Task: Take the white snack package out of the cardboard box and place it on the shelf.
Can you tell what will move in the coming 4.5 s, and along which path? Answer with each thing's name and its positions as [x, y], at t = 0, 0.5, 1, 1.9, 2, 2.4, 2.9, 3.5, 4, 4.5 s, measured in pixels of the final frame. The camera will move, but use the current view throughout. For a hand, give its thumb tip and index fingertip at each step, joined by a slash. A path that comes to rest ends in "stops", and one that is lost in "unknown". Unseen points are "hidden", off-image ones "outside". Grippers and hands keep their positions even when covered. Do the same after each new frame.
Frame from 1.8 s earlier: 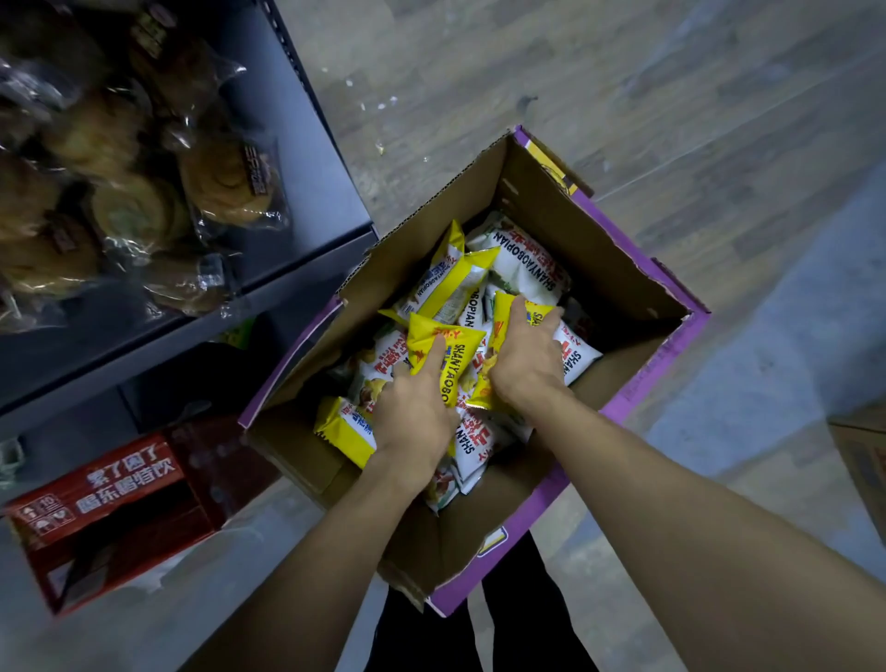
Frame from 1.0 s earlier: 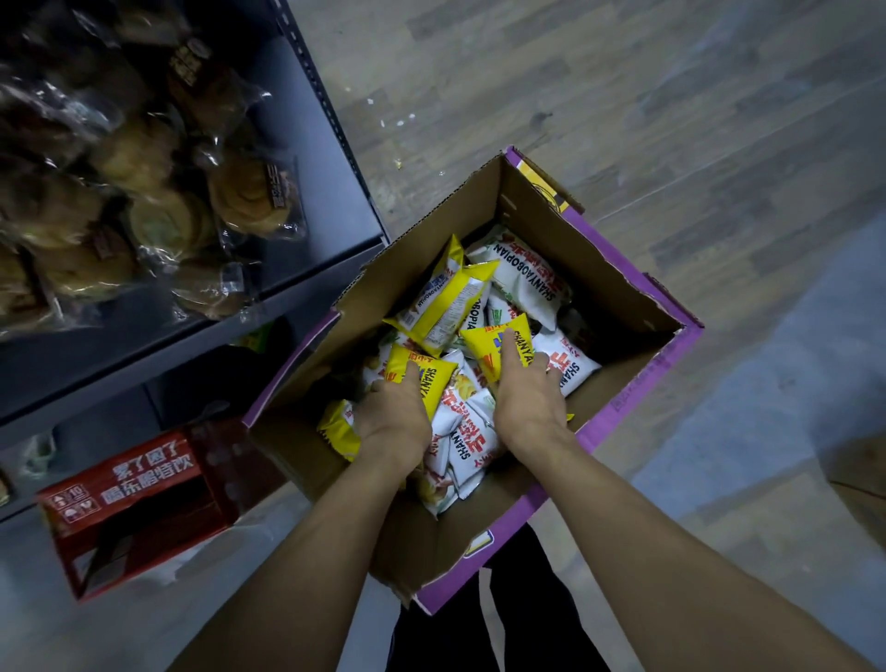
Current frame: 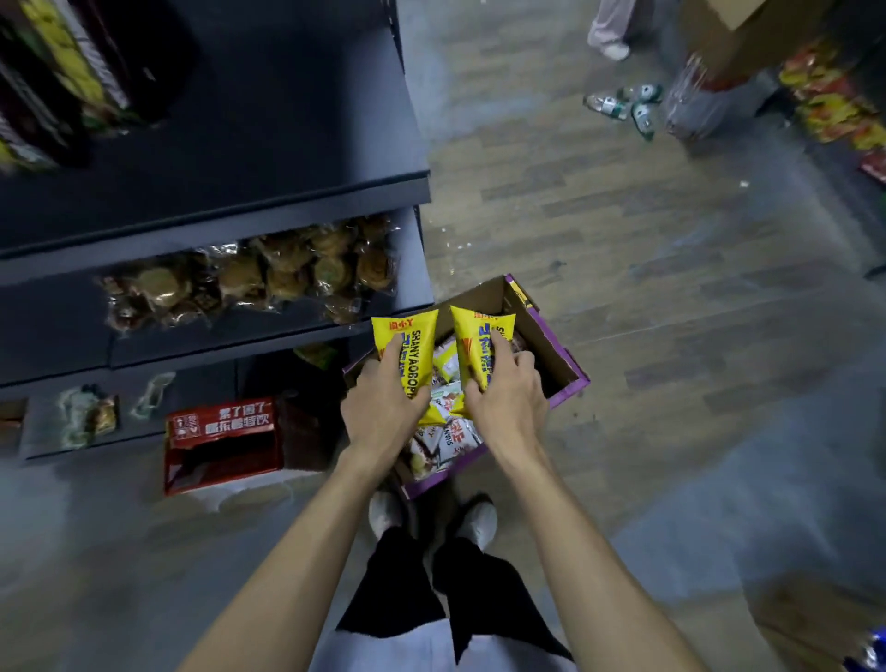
yellow snack bag: [406, 363] [204, 344] outside outside outside outside outside outside outside hidden
yellow snack bag: [483, 353] [290, 326] outside outside outside outside outside outside outside hidden
left hand: [430, 382]/[395, 332] [213, 365]/[139, 299] outside unknown
right hand: [469, 379]/[498, 327] [263, 370]/[294, 296] outside unknown

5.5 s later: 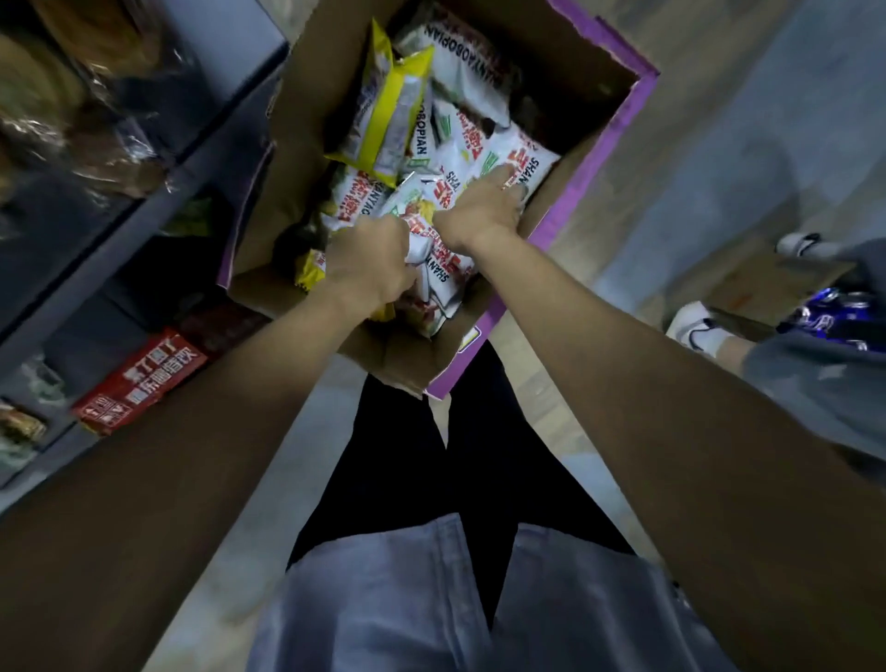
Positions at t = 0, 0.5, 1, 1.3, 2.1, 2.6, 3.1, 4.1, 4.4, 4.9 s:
white snack bag: [413, 229] [402, 239] [409, 226] [407, 178] [428, 180] [408, 191] [332, 74] hidden hidden hidden
white snack bag: [507, 169] [508, 167] [503, 165] [499, 149] [494, 138] [482, 83] outside hidden hidden hidden
left hand: [411, 266]/[401, 250] [382, 258]/[395, 231] [389, 244]/[393, 245] [398, 143]/[383, 155] [440, 207]/[417, 139] [431, 222]/[393, 152] [446, 153]/outside unknown
right hand: [440, 218]/[517, 169] [488, 177]/[537, 150] [497, 192]/[513, 133] [499, 193]/[511, 119] [474, 180]/[516, 101] [468, 131]/[513, 11] [606, 80]/outside unknown

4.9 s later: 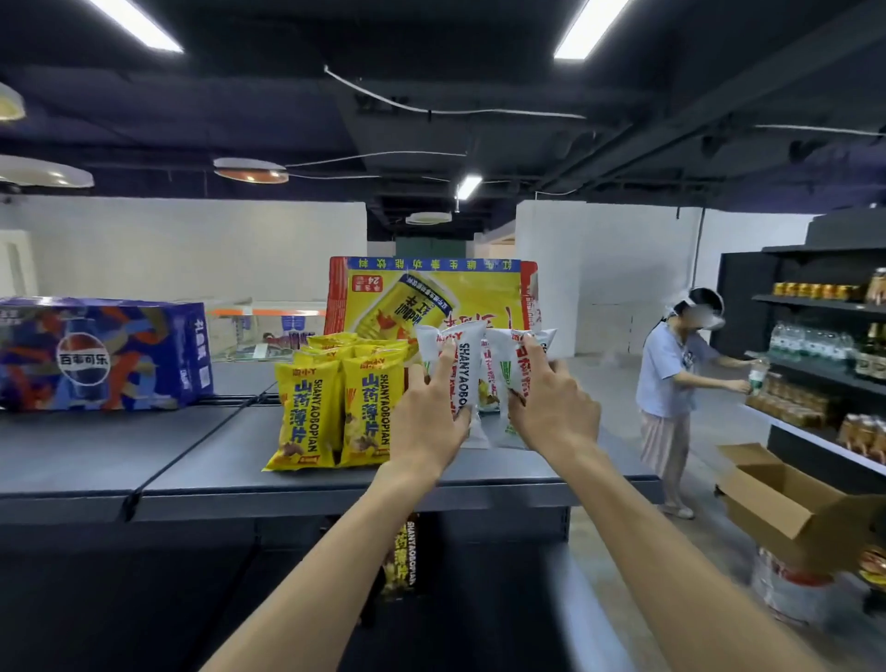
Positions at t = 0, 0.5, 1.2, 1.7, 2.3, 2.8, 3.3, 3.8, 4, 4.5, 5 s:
white snack bag: [519, 385] [506, 382] [492, 385] [491, 374] [491, 380] [491, 382] [492, 380] [492, 380] [492, 380] [492, 380] hidden
left hand: [471, 400]/[447, 335] [470, 401]/[456, 351] [465, 408]/[449, 363] [464, 409]/[448, 363] [468, 412]/[444, 364] [472, 418]/[449, 372] [460, 417]/[449, 375] [465, 428]/[461, 406] [501, 433]/[495, 405] [666, 497]/[655, 482] outside
right hand: [512, 389]/[531, 332] [505, 386]/[516, 342] [479, 405]/[504, 356] [486, 387]/[501, 347] [477, 414]/[504, 358] [475, 413]/[502, 360] [504, 408]/[524, 359] [555, 436]/[567, 380] [586, 438]/[601, 385] [747, 504]/[759, 483] outside

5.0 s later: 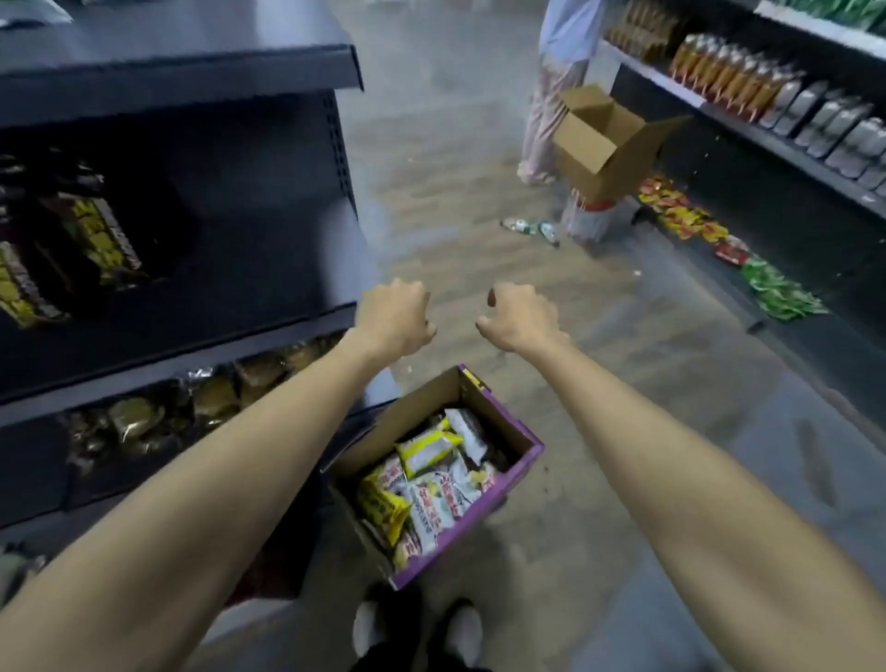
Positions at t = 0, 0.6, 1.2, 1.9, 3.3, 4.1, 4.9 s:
white snack bag: [429, 509] [429, 509] [419, 491] [432, 472] [419, 442] stops
white snack bag: [468, 435] [468, 435] [468, 435] [468, 435] [459, 445] [455, 460] [458, 431]
left hand: [424, 319]/[413, 315] [432, 458]/[423, 447] [385, 507]/[394, 487] [427, 495]/[429, 464] [418, 461]/[406, 441] [422, 464]/[401, 444] [419, 458]/[407, 426]
right hand: [482, 317]/[495, 303] [471, 451]/[480, 442] [426, 530]/[422, 488] [450, 491]/[445, 473] [467, 462]/[472, 432] [473, 449]/[458, 422] [462, 439]/[478, 427]

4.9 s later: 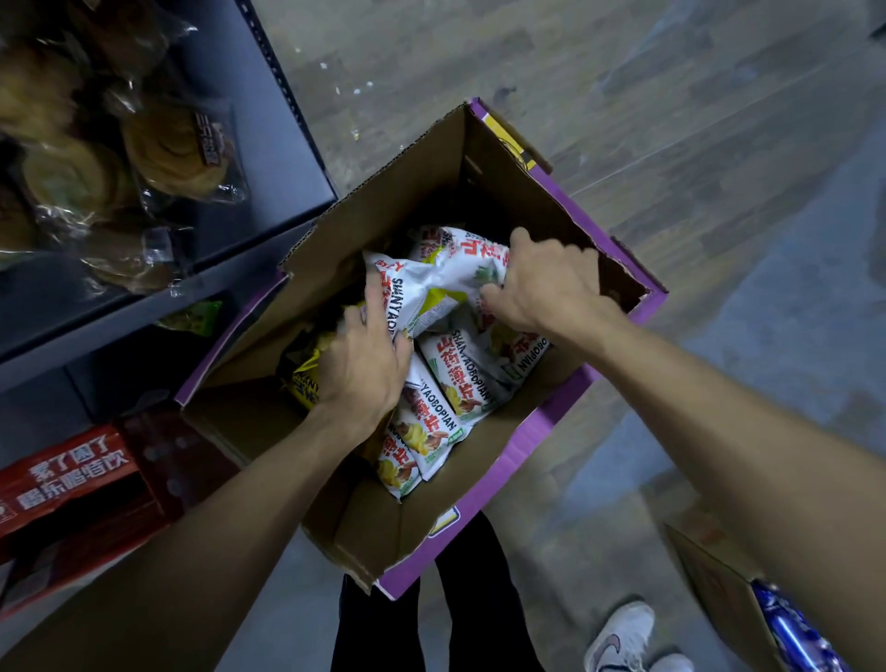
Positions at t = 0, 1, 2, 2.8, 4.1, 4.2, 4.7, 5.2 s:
white snack bag: [473, 266] [488, 309] hidden hidden hidden hidden hidden hidden
left hand: [399, 327]/[363, 266] [436, 326]/[387, 262] unknown
right hand: [486, 285]/[518, 254] [450, 336]/[513, 285] unknown

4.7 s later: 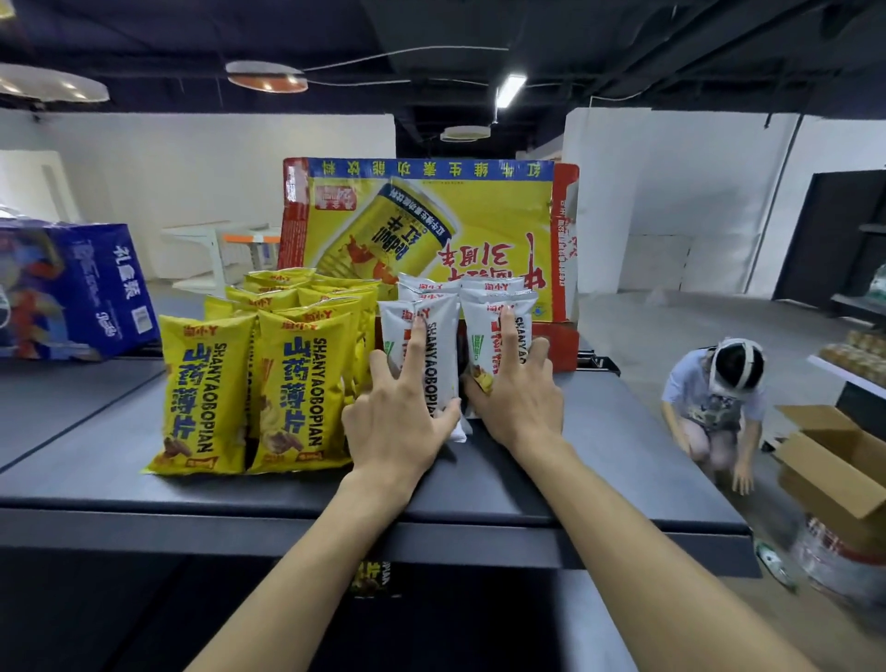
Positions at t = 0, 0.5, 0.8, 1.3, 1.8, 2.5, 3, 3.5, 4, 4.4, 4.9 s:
left hand: [455, 395]/[414, 317] [472, 410]/[430, 327] [463, 409]/[421, 329] [449, 427]/[425, 347] [440, 452]/[415, 377] [664, 579]/[663, 525] outside outside outside outside outside
right hand: [467, 371]/[510, 309] [467, 371]/[513, 310] [472, 389]/[521, 321] [490, 395]/[515, 344] [488, 423]/[511, 393] [770, 588]/[792, 561] outside outside outside outside outside

